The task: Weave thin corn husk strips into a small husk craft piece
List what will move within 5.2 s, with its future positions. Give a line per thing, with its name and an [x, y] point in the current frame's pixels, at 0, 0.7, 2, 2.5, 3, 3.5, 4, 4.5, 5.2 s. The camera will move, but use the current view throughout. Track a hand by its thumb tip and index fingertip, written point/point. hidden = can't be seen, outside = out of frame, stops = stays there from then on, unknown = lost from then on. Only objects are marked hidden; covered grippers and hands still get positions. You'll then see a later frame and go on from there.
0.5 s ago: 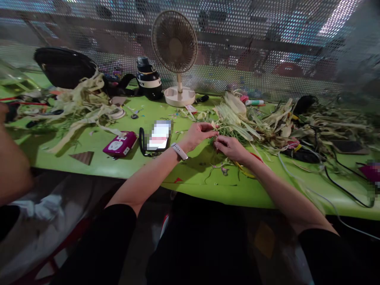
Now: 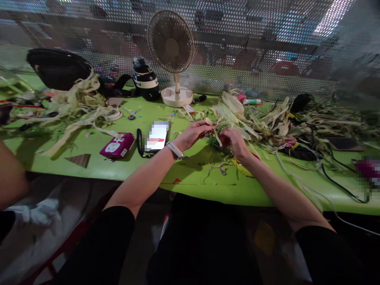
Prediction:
small woven corn husk piece with loose strips: [216, 133] [220, 140] [219, 140] [216, 136] [218, 132] stops
left hand: [213, 128]/[216, 127] [221, 143]/[219, 142] [217, 140]/[218, 142] [217, 136]/[215, 137] [217, 135]/[217, 127] [215, 128]/[213, 126] [214, 132]/[215, 129] [214, 127]/[216, 130] [217, 133]/[216, 133]
right hand: [220, 129]/[221, 138] [222, 126]/[226, 140] [218, 128]/[222, 130] [216, 132]/[225, 143] [216, 132]/[222, 142] [219, 135]/[221, 139] [221, 132]/[222, 131] [220, 132]/[220, 135] [216, 136]/[215, 137]

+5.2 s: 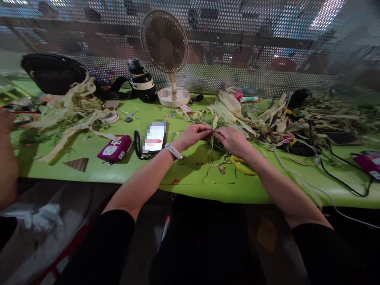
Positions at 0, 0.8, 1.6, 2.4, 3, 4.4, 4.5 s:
small woven corn husk piece with loose strips: [214, 131] [214, 132] [216, 130] [216, 136] stops
left hand: [215, 133]/[214, 132] [215, 139]/[215, 133] [213, 132]/[214, 130] [217, 138]/[215, 139] [218, 145]/[215, 148] [219, 145]/[214, 147] [218, 140]/[213, 143]
right hand: [214, 135]/[212, 136] [217, 135]/[215, 138] [218, 131]/[218, 135] [218, 127]/[218, 132] [213, 129]/[219, 136] [213, 127]/[224, 138] [219, 122]/[225, 135]

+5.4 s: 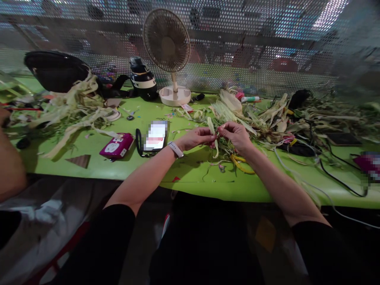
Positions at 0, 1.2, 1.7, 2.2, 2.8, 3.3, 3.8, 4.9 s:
small woven corn husk piece with loose strips: [216, 137] [215, 128] [213, 128] [211, 128] [210, 129] [218, 133] stops
left hand: [217, 139]/[216, 139] [213, 128]/[213, 129] [214, 129]/[214, 127] [210, 125]/[208, 125] [209, 124]/[206, 124] [217, 138]/[216, 136] [218, 143]/[214, 144] [216, 129]/[211, 137]
right hand: [217, 128]/[221, 133] [232, 115]/[228, 125] [215, 129]/[218, 136] [213, 135]/[213, 138] [210, 138]/[211, 144] [222, 121]/[225, 132] [214, 131]/[217, 136] [218, 125]/[224, 136]

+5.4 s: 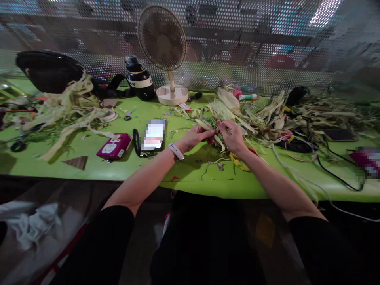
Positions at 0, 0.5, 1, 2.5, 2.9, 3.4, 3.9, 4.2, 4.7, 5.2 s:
left hand: [219, 132]/[215, 138] [212, 126]/[209, 120] [216, 129]/[212, 122] [215, 126]/[209, 124] [216, 127]/[210, 126] [212, 125]/[207, 124] [206, 121]/[197, 115] [212, 124]/[206, 125] [213, 127]/[213, 125] [210, 126]/[209, 121]
right hand: [217, 122]/[223, 133] [220, 126]/[217, 129] [215, 134]/[215, 134] [215, 128]/[213, 125] [216, 128]/[214, 126] [219, 126]/[214, 125] [215, 129]/[213, 130] [218, 124]/[217, 125] [219, 128]/[218, 125] [215, 130]/[214, 130]

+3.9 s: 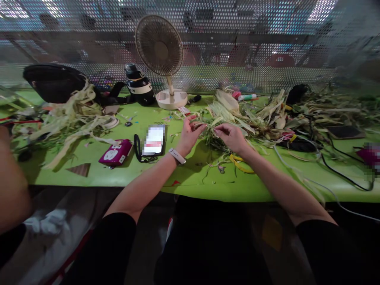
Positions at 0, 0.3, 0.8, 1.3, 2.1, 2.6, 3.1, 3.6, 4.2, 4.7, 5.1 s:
left hand: [206, 124]/[196, 118] [211, 126]/[206, 128] [213, 130]/[213, 128] [210, 129]/[208, 124] [209, 132]/[216, 125] [209, 133]/[216, 127] unknown
right hand: [215, 131]/[213, 132] [218, 126]/[216, 127] [219, 130]/[218, 127] [215, 132]/[214, 132] [215, 134]/[212, 132] [215, 136]/[212, 138] [215, 133]/[211, 134] [211, 137]/[212, 139] [208, 139]/[211, 140] [215, 127]/[218, 128] [221, 122]/[223, 124]

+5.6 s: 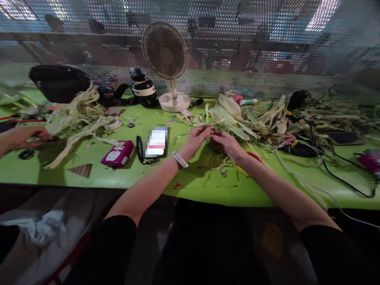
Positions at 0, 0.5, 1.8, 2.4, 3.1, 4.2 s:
left hand: [213, 128]/[214, 131] [211, 128]/[209, 135] [217, 136]/[212, 134] [210, 128]/[203, 130] [218, 139]/[214, 142] [213, 130]/[209, 127]

